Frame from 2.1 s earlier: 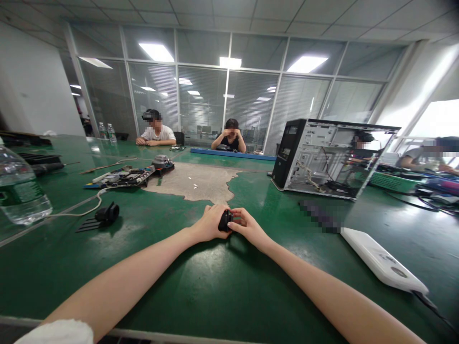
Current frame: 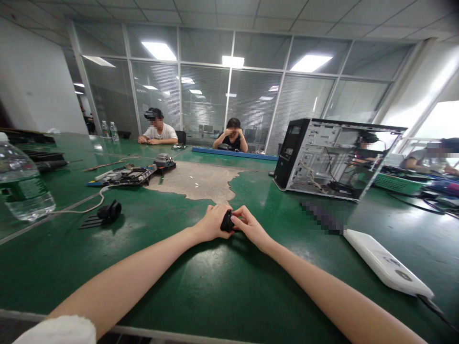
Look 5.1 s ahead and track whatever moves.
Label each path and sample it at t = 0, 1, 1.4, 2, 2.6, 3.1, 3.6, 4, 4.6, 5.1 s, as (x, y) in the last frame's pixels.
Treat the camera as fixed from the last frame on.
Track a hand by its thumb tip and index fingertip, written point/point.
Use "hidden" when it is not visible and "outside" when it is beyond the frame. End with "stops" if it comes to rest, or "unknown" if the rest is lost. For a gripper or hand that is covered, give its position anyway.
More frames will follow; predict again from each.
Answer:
right hand: (233, 218)/(234, 217) (232, 222)/(234, 218) (233, 220)/(233, 216) (232, 221)/(233, 216) (233, 221)/(234, 217) (232, 224)/(236, 217) (232, 225)/(235, 217) (233, 222)/(234, 216) (233, 222)/(235, 217) (232, 227)/(235, 217)

